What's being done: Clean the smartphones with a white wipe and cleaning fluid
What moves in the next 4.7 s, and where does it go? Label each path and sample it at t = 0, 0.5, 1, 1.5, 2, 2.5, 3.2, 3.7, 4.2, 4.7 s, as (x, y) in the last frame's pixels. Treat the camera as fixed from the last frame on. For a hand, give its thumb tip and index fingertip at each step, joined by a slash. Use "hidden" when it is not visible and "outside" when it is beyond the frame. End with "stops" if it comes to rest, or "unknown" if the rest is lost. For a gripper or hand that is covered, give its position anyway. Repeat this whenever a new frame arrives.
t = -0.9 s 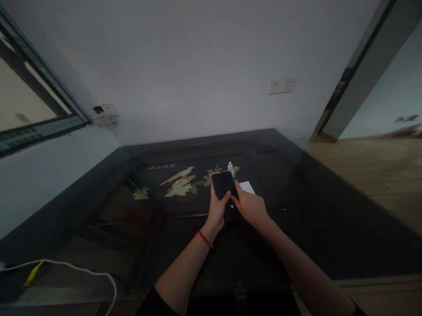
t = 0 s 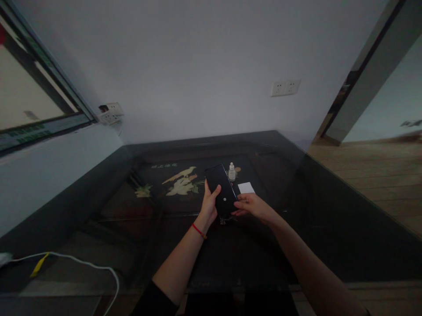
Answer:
black smartphone: (221, 189) (221, 190) (232, 200) (234, 201) (237, 198) (231, 197) stops
left hand: (221, 185)/(209, 175) (222, 185)/(209, 173) (235, 204)/(232, 180) (237, 201)/(233, 182) (236, 200)/(235, 192) (229, 203)/(223, 188) (222, 205)/(216, 203) (226, 208)/(220, 201) (223, 201)/(218, 195) (224, 203)/(220, 197)
right hand: (232, 204)/(232, 205) (232, 201)/(234, 204) (250, 188)/(242, 184) (247, 183)/(244, 182) (250, 180)/(251, 175) (237, 195)/(236, 186) (236, 196)/(235, 188) (237, 195)/(236, 190) (247, 194)/(246, 187) (236, 179)/(237, 172)

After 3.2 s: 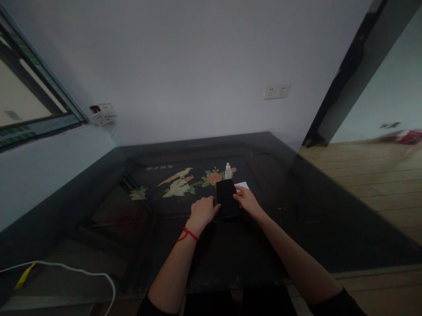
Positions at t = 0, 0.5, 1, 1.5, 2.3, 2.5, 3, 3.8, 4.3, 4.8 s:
left hand: (220, 205)/(213, 203) (223, 207)/(218, 201) (220, 200)/(215, 195) (221, 203)/(217, 197) (221, 203)/(217, 197) (221, 202)/(217, 196) (207, 191)/(208, 194) (212, 190)/(213, 182) (217, 192)/(210, 180) (216, 191)/(212, 182)
right hand: (233, 195)/(232, 187) (233, 195)/(233, 190) (243, 193)/(242, 186) (232, 179)/(233, 172) (222, 177)/(223, 173) (221, 178)/(223, 172) (268, 186)/(267, 191) (244, 193)/(242, 188) (239, 198)/(236, 192) (238, 199)/(236, 195)

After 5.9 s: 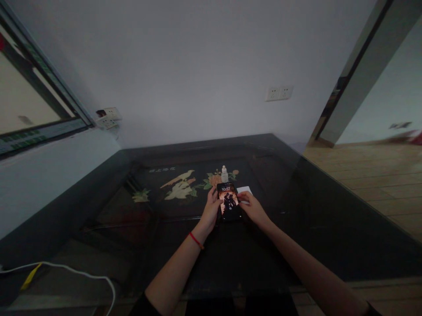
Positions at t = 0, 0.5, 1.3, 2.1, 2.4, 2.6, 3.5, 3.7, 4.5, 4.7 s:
black smartphone: (229, 201) (229, 201) (227, 201) (227, 199) (225, 202) (225, 205) (222, 204) (222, 204) (228, 213) (228, 215)
left hand: (223, 202)/(216, 187) (223, 204)/(217, 186) (224, 197)/(221, 190) (225, 194)/(224, 181) (225, 197)/(225, 186) (225, 199)/(226, 192) (221, 199)/(222, 197) (222, 199)/(222, 197) (229, 207)/(231, 199) (230, 210)/(232, 201)
right hand: (239, 204)/(238, 198) (238, 204)/(237, 198) (238, 202)/(236, 195) (241, 185)/(234, 180) (243, 190)/(237, 188) (245, 194)/(237, 192) (244, 199)/(236, 195) (245, 199)/(236, 195) (241, 196)/(232, 192) (242, 198)/(234, 197)

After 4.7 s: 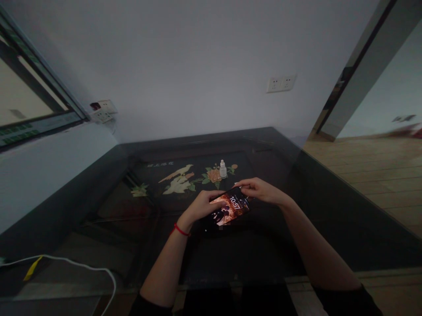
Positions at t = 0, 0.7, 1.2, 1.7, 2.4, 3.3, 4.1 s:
black smartphone: (226, 209) (223, 212) (225, 209) (224, 204) (226, 196) (202, 194) (203, 197)
black phone case: hidden hidden hidden hidden (231, 198) (240, 200) (229, 202)
left hand: (228, 204)/(230, 195) (225, 205)/(227, 199) (226, 201)/(229, 187) (226, 198)/(228, 184) (233, 211)/(227, 182) (211, 188)/(200, 176) (212, 190)/(198, 181)
right hand: (240, 192)/(232, 191) (240, 196)/(232, 193) (236, 191)/(231, 190) (240, 194)/(230, 182) (239, 189)/(233, 177) (237, 175)/(236, 176) (222, 180)/(221, 182)

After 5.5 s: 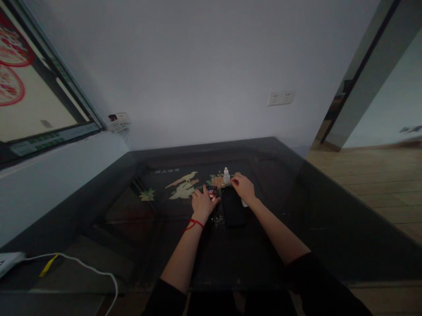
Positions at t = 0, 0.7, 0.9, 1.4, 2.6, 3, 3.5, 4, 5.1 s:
white bottle spray cap: (226, 170) (225, 169) (226, 169) (225, 169) (250, 184) (251, 186) (239, 156) (226, 164) (231, 169)
left hand: (219, 198)/(203, 186) (229, 181)/(225, 179) (227, 180)/(224, 179) (228, 180)/(224, 179) (221, 186)/(224, 180) (219, 194)/(224, 193) (220, 196)/(225, 195) (219, 195)/(223, 195) (235, 180)/(231, 176)
right hand: (232, 181)/(232, 183) (223, 174)/(225, 171) (224, 174)/(225, 171) (225, 170)/(223, 170) (251, 181)/(251, 182) (251, 182)/(251, 185) (240, 155)/(240, 155) (226, 162)/(226, 162) (231, 172)/(231, 170)

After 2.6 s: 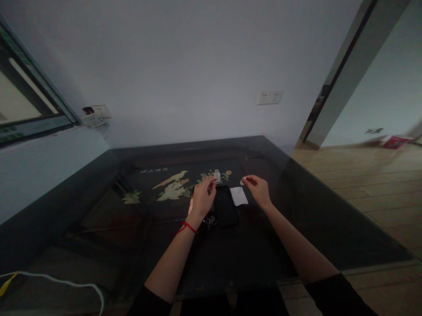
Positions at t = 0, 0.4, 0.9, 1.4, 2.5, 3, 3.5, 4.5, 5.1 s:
black phone case: (226, 205) (226, 205) (226, 205) (226, 205) (226, 205) (226, 205) (226, 205) (217, 198) (225, 206)
white wipe: (239, 196) (239, 196) (239, 196) (239, 196) (239, 196) (239, 196) (239, 196) (238, 196) (239, 177)
small clear cleaning fluid bottle: (217, 176) (217, 176) (217, 176) (217, 176) (223, 178) (230, 177) stops
white bottle spray cap: (242, 183) (243, 185) (231, 155) (218, 163) (223, 168) (230, 167) stops
left hand: (212, 185)/(216, 180) (211, 194)/(216, 192) (211, 195)/(216, 194) (210, 195)/(215, 194) (226, 178)/(223, 175) (233, 180)/(228, 173) (213, 195)/(213, 194) (213, 194)/(213, 189) (220, 200)/(221, 190)
right hand: (243, 180)/(243, 180) (243, 181)/(242, 183) (233, 153)/(232, 153) (218, 160)/(217, 160) (223, 170)/(222, 169) (225, 170)/(231, 168) (233, 190)/(236, 192) (239, 196)/(238, 187) (244, 180)/(241, 175)

